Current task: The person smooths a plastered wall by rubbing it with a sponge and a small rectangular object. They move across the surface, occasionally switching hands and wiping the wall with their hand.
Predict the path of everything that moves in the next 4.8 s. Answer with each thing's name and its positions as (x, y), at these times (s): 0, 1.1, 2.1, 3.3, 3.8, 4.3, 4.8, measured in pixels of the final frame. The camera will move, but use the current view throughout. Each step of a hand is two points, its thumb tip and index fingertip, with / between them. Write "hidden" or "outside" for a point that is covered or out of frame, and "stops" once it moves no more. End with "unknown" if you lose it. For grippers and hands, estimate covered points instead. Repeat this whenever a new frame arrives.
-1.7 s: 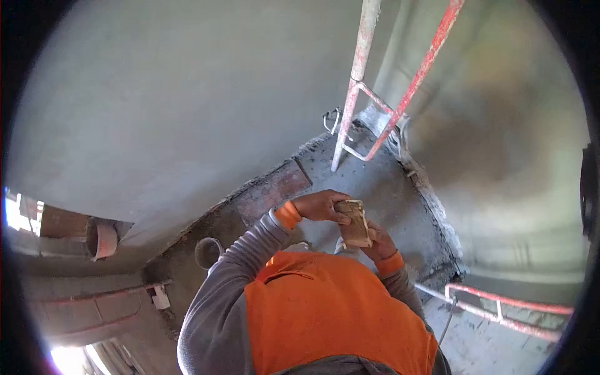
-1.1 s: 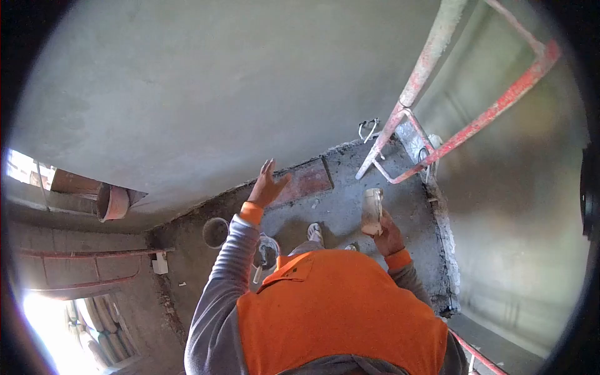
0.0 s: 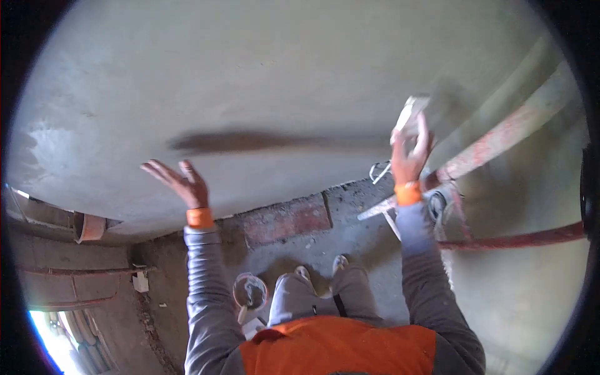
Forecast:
small rectangular sponge float: (410, 118) (409, 89) (290, 97) (386, 109) (347, 143) (380, 155) (366, 151)
right hand: (396, 132)/(421, 114) (392, 86)/(410, 79) (281, 109)/(292, 93) (373, 109)/(389, 104) (340, 150)/(347, 144) (373, 155)/(386, 151) (358, 153)/(372, 149)

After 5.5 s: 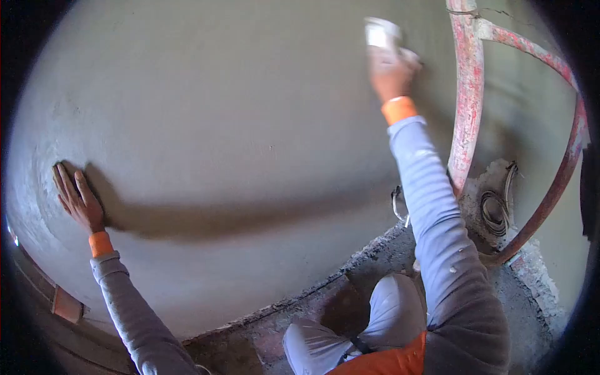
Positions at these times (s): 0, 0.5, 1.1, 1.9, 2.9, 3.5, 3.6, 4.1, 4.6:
small rectangular sponge float: (386, 43) (401, 12) (365, 31) outside (105, 3) outside outside (137, 40) (133, 136)
right hand: (371, 48)/(382, 44) (380, 12)/(400, 15) (348, 37)/(357, 40) outside (98, 16)/outside outside outside (136, 57)/(127, 36) (147, 160)/(139, 142)

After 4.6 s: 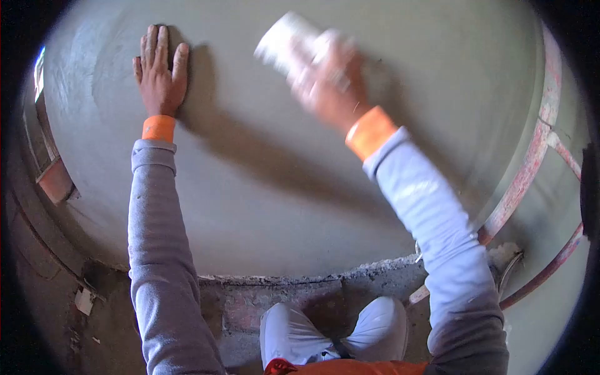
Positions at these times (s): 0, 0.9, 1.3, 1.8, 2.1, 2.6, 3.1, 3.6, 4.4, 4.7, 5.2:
small rectangular sponge float: (300, 52) (383, 116) (401, 90) (420, 140) (362, 146) (447, 83) (499, 75) (489, 106) (440, 170) (458, 124) (397, 240)
right hand: (298, 80)/(302, 61) (381, 136)/(382, 110) (397, 109)/(400, 84) (410, 152)/(420, 129) (361, 160)/(378, 137) (439, 96)/(449, 74) (484, 66)/(490, 73) (481, 106)/(489, 103) (430, 173)/(446, 163) (445, 129)/(454, 119) (407, 226)/(414, 226)

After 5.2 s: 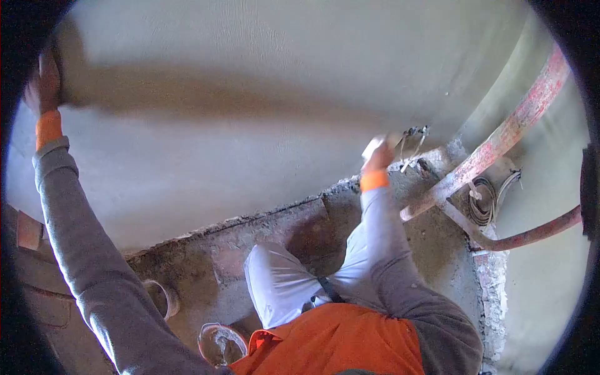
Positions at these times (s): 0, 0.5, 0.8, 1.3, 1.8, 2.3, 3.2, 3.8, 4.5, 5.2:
small rectangular sponge float: (377, 149) (385, 136) (349, 175) (346, 176) (342, 176) (361, 149) (425, 53) (398, 106) (377, 167) (386, 160)
right hand: (387, 133)/(395, 132) (377, 131)/(392, 125) (355, 163)/(349, 164) outside (348, 166)/(344, 167) outside (401, 44)/(405, 34) (391, 110)/(408, 101) (369, 156)/(373, 154) (384, 153)/(387, 150)

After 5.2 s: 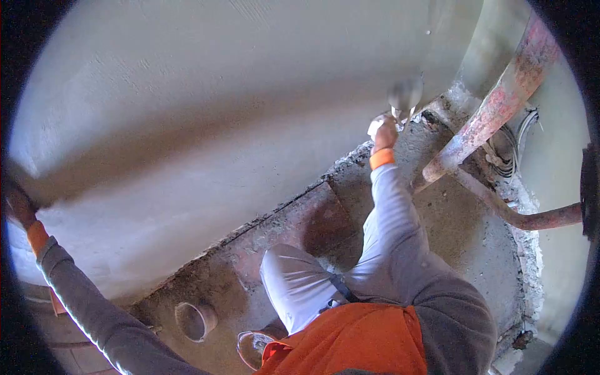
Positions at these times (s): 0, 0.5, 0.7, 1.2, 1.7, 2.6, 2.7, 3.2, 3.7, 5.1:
small rectangular sponge float: (382, 126) (379, 120) (377, 118) (388, 129) (360, 85) (390, 48) outside hidden outside (149, 256)
right hand: (377, 118)/(381, 114) (376, 121)/(378, 113) (374, 117)/(382, 106) (386, 124)/(389, 120) (349, 88)/(370, 74) (384, 46)/(394, 37) outside unknown

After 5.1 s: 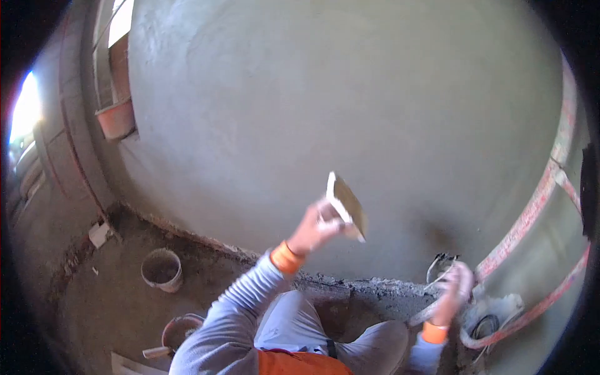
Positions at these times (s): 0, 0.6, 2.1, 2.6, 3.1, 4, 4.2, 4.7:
small rectangular sponge float: (345, 206) (253, 90) (242, 12) (304, 18) (341, 28) (380, 17) (386, 56) (425, 149)
left hand: (348, 228)/(350, 202) (260, 105)/(255, 86) (258, 15)/(245, 5) (312, 31)/(307, 10) (344, 44)/(343, 26) (383, 34)/(381, 17) (378, 71)/(389, 54) (420, 161)/(432, 145)
right hand: (458, 272)/(457, 264) (493, 254)/(507, 255) (494, 254)/(505, 256) (492, 256)/(503, 257) stops

